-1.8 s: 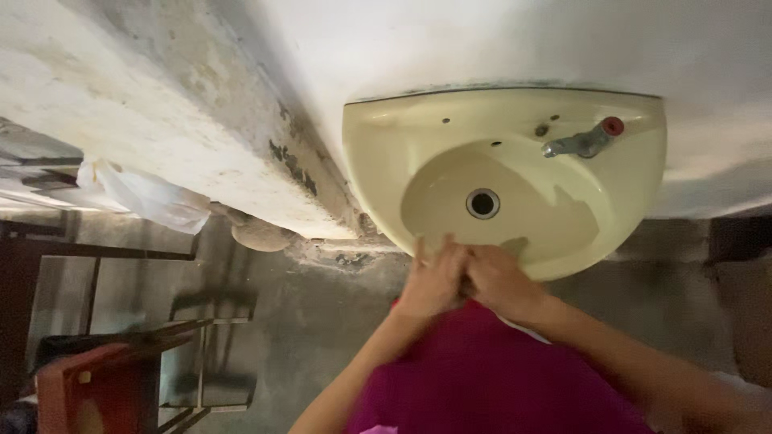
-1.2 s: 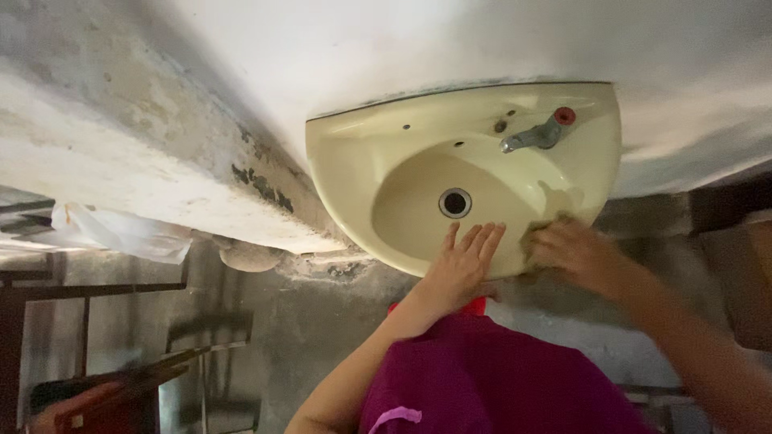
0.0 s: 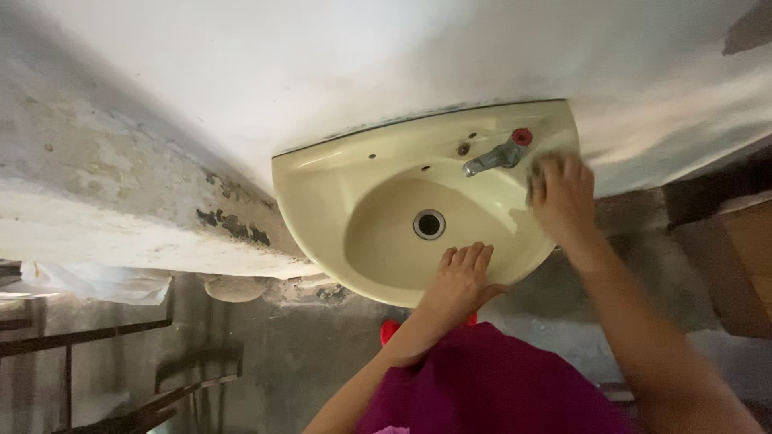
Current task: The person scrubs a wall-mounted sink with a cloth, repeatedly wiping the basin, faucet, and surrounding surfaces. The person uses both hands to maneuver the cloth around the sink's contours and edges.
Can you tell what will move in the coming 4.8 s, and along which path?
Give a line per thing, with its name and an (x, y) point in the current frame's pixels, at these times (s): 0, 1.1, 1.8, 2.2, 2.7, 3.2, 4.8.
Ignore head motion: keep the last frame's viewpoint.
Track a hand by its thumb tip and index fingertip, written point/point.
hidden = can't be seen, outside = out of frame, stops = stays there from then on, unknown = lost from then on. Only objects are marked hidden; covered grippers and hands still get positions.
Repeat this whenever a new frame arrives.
olive-green cleaning cloth: (545, 178) (536, 221) (476, 269) (487, 250) (401, 276) (425, 272) (394, 229)
left hand: (505, 293)/(487, 247) (500, 297)/(487, 250) (475, 294)/(462, 256) (392, 279)/(377, 255) (382, 274)/(366, 248) (387, 271)/(369, 245) (388, 256)/(367, 232)
right hand: (535, 180)/(543, 158) (533, 229)/(528, 208) (454, 297)/(459, 275) (483, 259)/(479, 245) (394, 283)/(397, 271) (413, 281)/(424, 268) (409, 214)/(400, 218)

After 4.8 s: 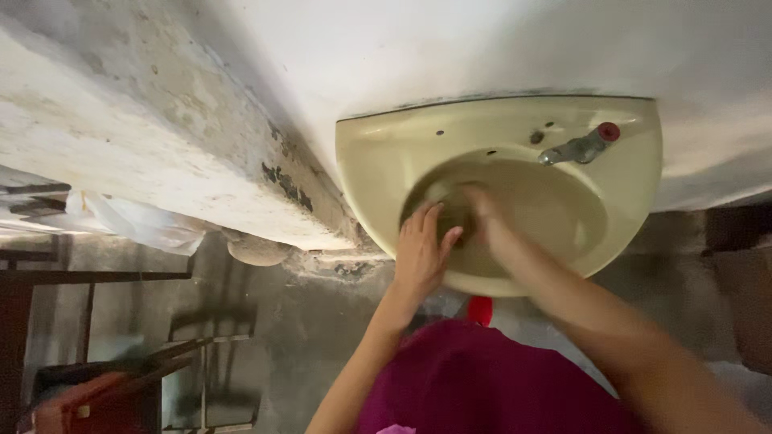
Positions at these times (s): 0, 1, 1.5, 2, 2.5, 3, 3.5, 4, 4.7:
olive-green cleaning cloth: (450, 207) (479, 151) (444, 141) (411, 162) (407, 125) (406, 189) (408, 203) (464, 215) (459, 205)
left hand: (461, 229)/(440, 202) (448, 224)/(427, 192) (438, 218)/(413, 191) (439, 217)/(408, 188) (439, 218)/(410, 187) (433, 227)/(403, 194) (412, 223)/(384, 198) (460, 223)/(442, 195) (440, 186)/(442, 168)
right hand: (468, 194)/(457, 197) (486, 157)/(523, 142) (431, 156)/(433, 135) (387, 167)/(389, 146) (374, 132)/(375, 123) (384, 217)/(374, 204) (379, 221)/(380, 209) (468, 190)/(468, 180) (487, 216)/(485, 192)

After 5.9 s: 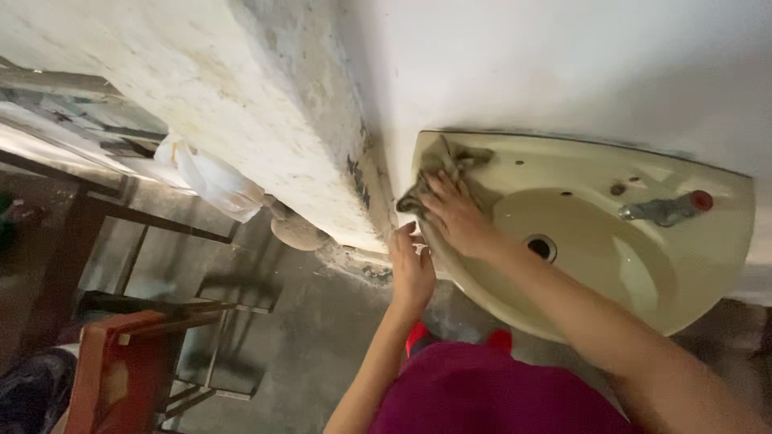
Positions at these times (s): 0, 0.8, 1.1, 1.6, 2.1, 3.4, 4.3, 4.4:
olive-green cleaning cloth: (444, 181) (429, 260) (401, 214) (474, 307) (512, 313) (692, 258) (735, 189) (716, 219)
left hand: (422, 249)/(414, 223) (383, 252)/(370, 228) (393, 245)/(379, 218) (432, 258)/(425, 231) (499, 275)/(501, 260) (633, 320)/(631, 305) (640, 314)/(636, 300) (640, 316)/(638, 301)
right hand: (422, 215)/(414, 192) (422, 296)/(413, 273) (402, 237)/(386, 214) (497, 340)/(474, 314) (489, 330)/(486, 301) (695, 279)/(709, 260) (738, 214)/(747, 190) (718, 251)/(721, 228)

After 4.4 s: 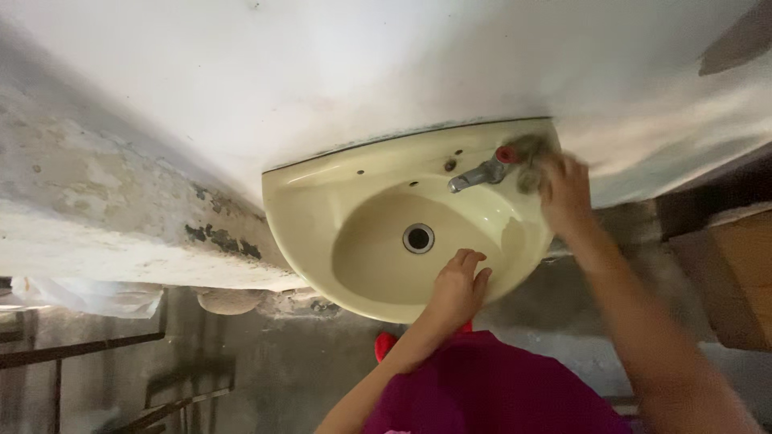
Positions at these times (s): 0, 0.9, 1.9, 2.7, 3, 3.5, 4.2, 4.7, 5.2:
olive-green cleaning cloth: (534, 159) (484, 278) (448, 293) (360, 310) (310, 242) (386, 178) (419, 170) (342, 234) (366, 220)
left hand: (487, 271)/(483, 258) (432, 289)/(430, 274) (329, 289)/(329, 274) (297, 286)/(297, 268) (287, 282)/(283, 262) (310, 261)/(306, 238) (322, 251)/(316, 228) (317, 243)/(301, 223) (327, 244)/(314, 226)
right hand: (546, 185)/(541, 165) (505, 296)/(494, 277) (451, 313)/(442, 289) (363, 344)/(339, 321) (305, 268)/(286, 249) (395, 199)/(374, 180) (409, 190)/(411, 173) (332, 245)/(340, 233) (358, 215)/(369, 198)

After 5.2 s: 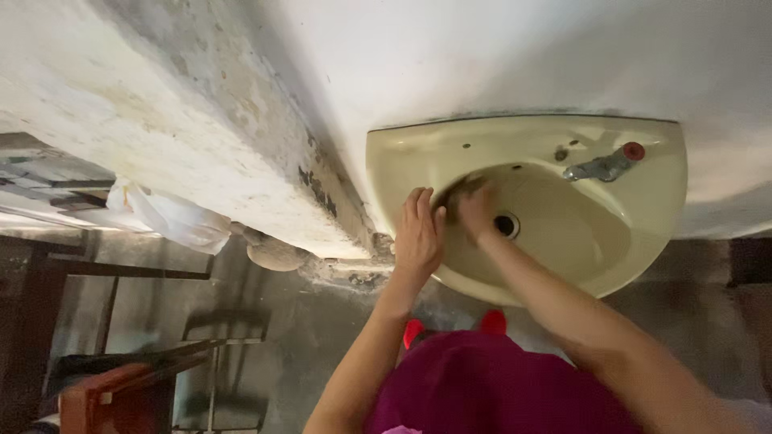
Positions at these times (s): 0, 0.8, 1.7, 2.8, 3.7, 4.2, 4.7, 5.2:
olive-green cleaning cloth: (461, 195) (536, 180) (627, 208) (627, 229) (478, 280) (508, 291) (436, 270) (610, 224)
left hand: (441, 207)/(428, 188) (498, 249)/(490, 219) (524, 256)/(516, 228) (522, 261)/(516, 236) (427, 248)/(428, 229) (408, 242)/(409, 230) (404, 239)/(405, 229) (527, 278)/(529, 261)
right hand: (456, 189)/(466, 174) (542, 203)/(526, 179) (619, 235)/(620, 220) (622, 256)/(622, 237) (474, 296)/(471, 284) (506, 318)/(500, 297) (439, 305)/(423, 284) (617, 238)/(626, 217)

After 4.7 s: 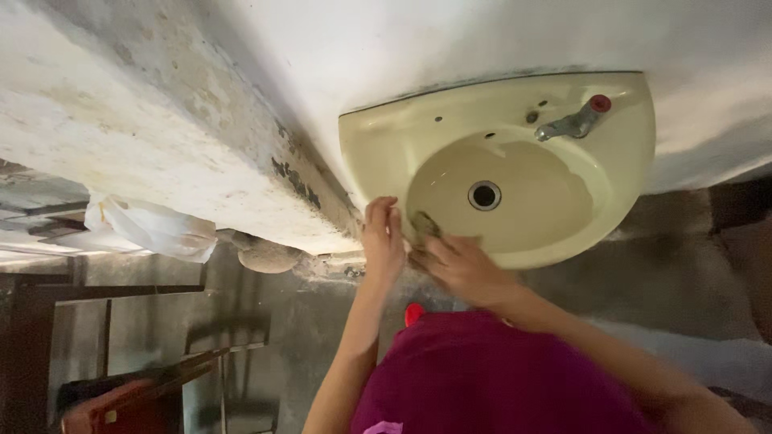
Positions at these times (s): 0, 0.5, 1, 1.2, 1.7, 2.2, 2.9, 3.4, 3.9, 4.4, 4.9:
olive-green cleaning cloth: (428, 239) (594, 178) (637, 99) (613, 150) (622, 143) (645, 90) (636, 138) (634, 98) (637, 126) (485, 181) (365, 150)
left hand: (394, 212)/(394, 202) (517, 235)/(517, 219) (566, 228)/(562, 212) (573, 225)/(568, 210) (583, 220)/(574, 206) (584, 216)/(576, 202) (584, 219)/(577, 205) (584, 221)/(578, 206) (585, 222)/(579, 206) (483, 203)/(483, 176) (354, 185)/(352, 153)
right hand: (434, 272)/(417, 253) (602, 190)/(609, 169) (623, 115)/(627, 114) (612, 170)/(611, 160) (614, 164)/(615, 153) (642, 125)/(639, 110) (632, 157)/(631, 139) (624, 121)/(621, 113) (626, 148)/(626, 131) (487, 196)/(481, 164) (375, 176)/(355, 157)

